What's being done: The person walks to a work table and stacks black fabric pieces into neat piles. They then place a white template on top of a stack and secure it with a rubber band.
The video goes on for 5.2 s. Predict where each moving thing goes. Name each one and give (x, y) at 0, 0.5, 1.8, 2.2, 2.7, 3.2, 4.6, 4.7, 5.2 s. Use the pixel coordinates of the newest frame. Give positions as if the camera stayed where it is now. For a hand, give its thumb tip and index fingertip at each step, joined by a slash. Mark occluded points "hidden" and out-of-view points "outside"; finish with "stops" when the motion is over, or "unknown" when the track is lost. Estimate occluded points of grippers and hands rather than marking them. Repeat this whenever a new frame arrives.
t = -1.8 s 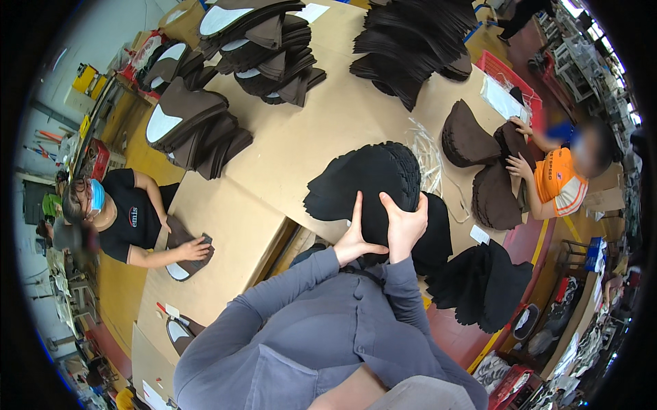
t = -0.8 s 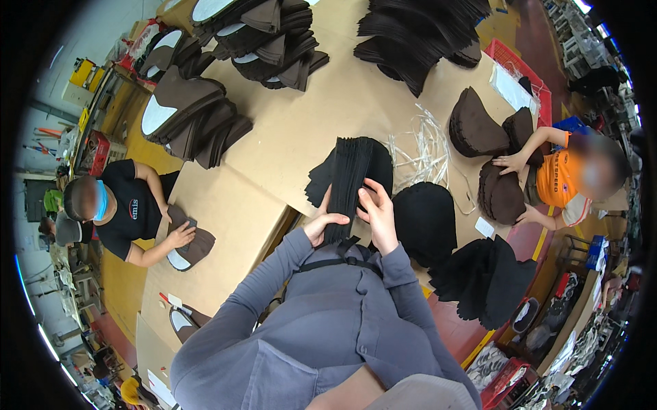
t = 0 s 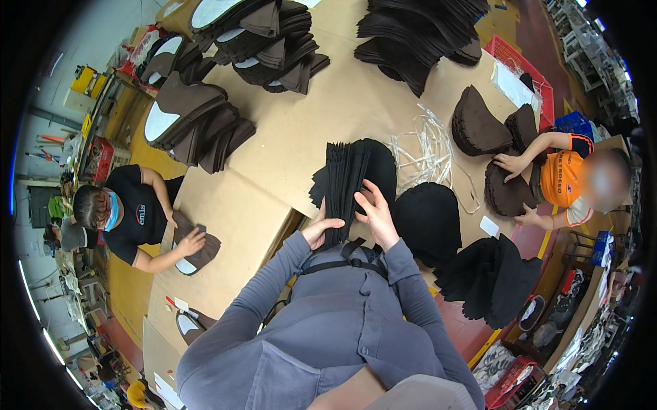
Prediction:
stack of black fabric pieces: (344, 189) (335, 187) (409, 187) (425, 216) (421, 208) (416, 194) (423, 217) (422, 221) (423, 224)
left hand: (342, 224)/(337, 198) (340, 230)/(339, 207) (397, 202)/(396, 180) (411, 223)/(414, 204) (411, 220)/(413, 184) (409, 206)/(407, 190) (415, 254)/(415, 220) (413, 256)/(412, 220) (408, 254)/(409, 219)
right hand: (358, 193)/(362, 181) (341, 214)/(344, 186) (485, 226)/(471, 189) (496, 260)/(502, 247) (465, 217)/(464, 198) (423, 221)/(460, 199) (450, 218)/(456, 212) (451, 223)/(452, 217) (444, 232)/(451, 226)

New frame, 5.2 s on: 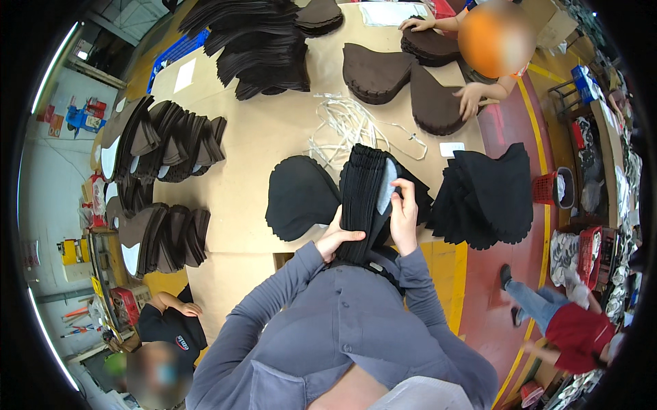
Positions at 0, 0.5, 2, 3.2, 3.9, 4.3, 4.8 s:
right hand: (389, 193)/(395, 183) (393, 201)/(399, 185) (375, 192)/(394, 174) (375, 194)/(376, 183) (363, 194)/(371, 184) (376, 195)/(373, 179) (363, 188)/(378, 177)

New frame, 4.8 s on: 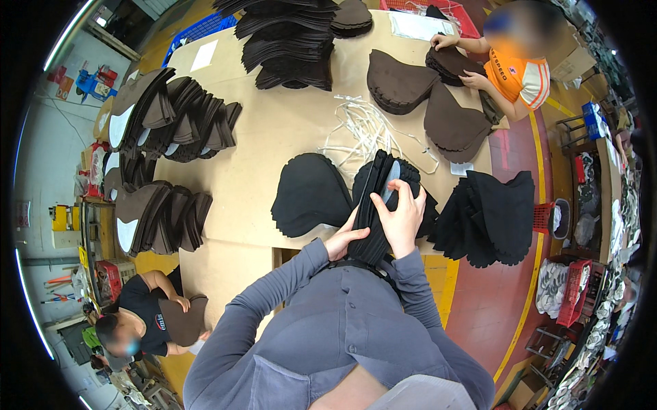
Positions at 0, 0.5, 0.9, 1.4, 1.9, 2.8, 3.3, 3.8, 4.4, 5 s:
stack of black fabric pieces: (378, 203) (379, 203) (379, 202) (381, 203) (389, 206) (385, 206) (300, 161) (304, 181) (243, 223) (240, 222)
stack of black fabric pieces: (429, 212) (429, 212) (429, 212) (429, 212) (429, 212) (429, 212) (429, 212) (429, 212) (429, 212) (373, 205)
left hand: (369, 230)/(366, 204) (369, 228)/(367, 204) (368, 227)/(367, 203) (368, 223)/(368, 204) (381, 240)/(374, 204) (367, 226)/(363, 209) (261, 212)/(266, 163) (252, 199)/(280, 171) (229, 228)/(247, 222) (353, 206)/(343, 198)
right hand: (378, 195)/(394, 185) (385, 202)/(389, 190) (380, 198)/(389, 198) (382, 197)/(389, 195) (393, 207)/(422, 187) (415, 216)/(419, 188) (360, 227)/(417, 130) (412, 188)/(402, 155) (420, 200)/(417, 191) (408, 188)/(420, 184)

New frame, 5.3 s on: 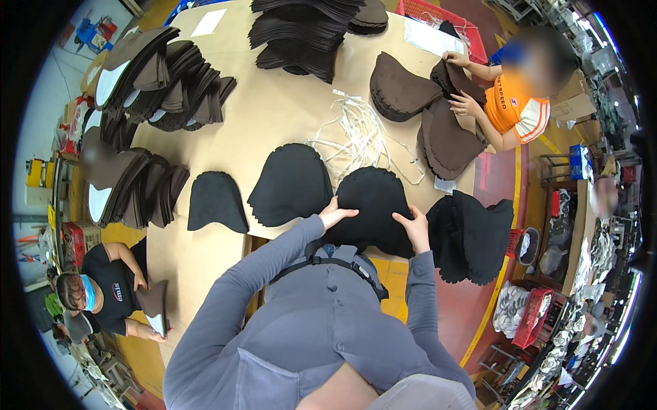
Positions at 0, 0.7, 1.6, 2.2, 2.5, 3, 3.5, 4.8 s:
stack of black fabric pieces: (372, 207) (389, 194) (379, 206) (367, 235) (385, 219) (378, 208) (371, 196) (371, 216)
left hand: (357, 210)/(347, 197) (330, 215)/(328, 193) (376, 224)/(335, 140) (352, 233)/(325, 185) (365, 215)/(355, 191) (356, 216)/(342, 183) (351, 201)/(338, 181) (348, 215)/(347, 187)
right hand: (395, 213)/(405, 206) (386, 231)/(412, 201) (457, 213)/(438, 180) (410, 190)/(396, 170) (424, 202)/(423, 193) (385, 197)/(401, 174) (374, 206)/(391, 181) (372, 225)/(397, 208)

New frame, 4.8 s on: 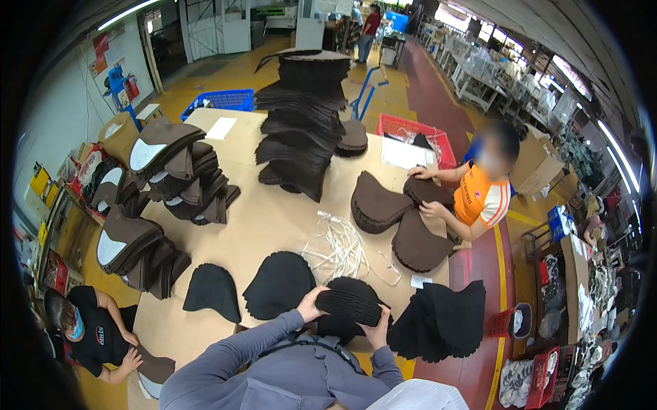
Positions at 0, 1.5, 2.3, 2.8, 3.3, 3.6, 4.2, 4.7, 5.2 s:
left hand: (332, 312)/(332, 288) (334, 339)/(348, 309) (337, 324)/(339, 307) (335, 323)/(337, 309) (337, 324)/(338, 307) (338, 325)/(340, 309) (338, 322)/(340, 309) stops
right hand: (355, 321)/(377, 304) (366, 309)/(362, 291) (364, 300)/(378, 289) (361, 304)/(368, 301) (354, 301)/(373, 297) (360, 305)/(377, 297) (362, 303)/(373, 295) (360, 303)/(364, 301) (359, 303)/(363, 302)

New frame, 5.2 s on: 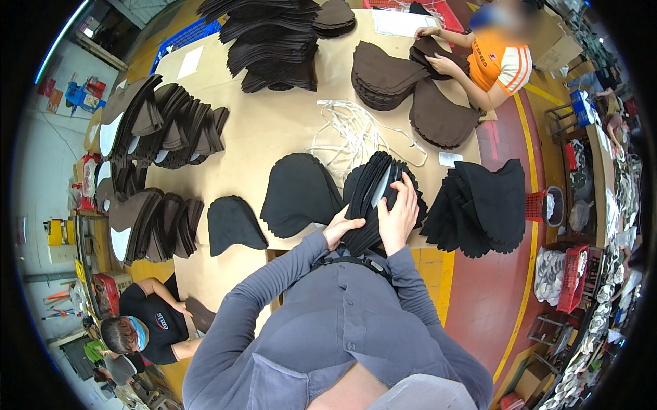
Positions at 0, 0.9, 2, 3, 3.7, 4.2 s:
stack of black fabric pieces: (377, 199) (378, 199) (378, 200) (393, 207) (458, 225) (366, 233)
left hand: (365, 221)/(366, 204) (361, 214)/(365, 201) (356, 210)/(365, 205) (376, 221)/(376, 202) (359, 214)/(340, 199) (342, 244)/(343, 207)
right hand: (384, 198)/(388, 196) (378, 194)/(386, 192) (374, 194)/(382, 193) (393, 203)/(431, 189) (470, 256)/(496, 220) (399, 230)/(406, 202)

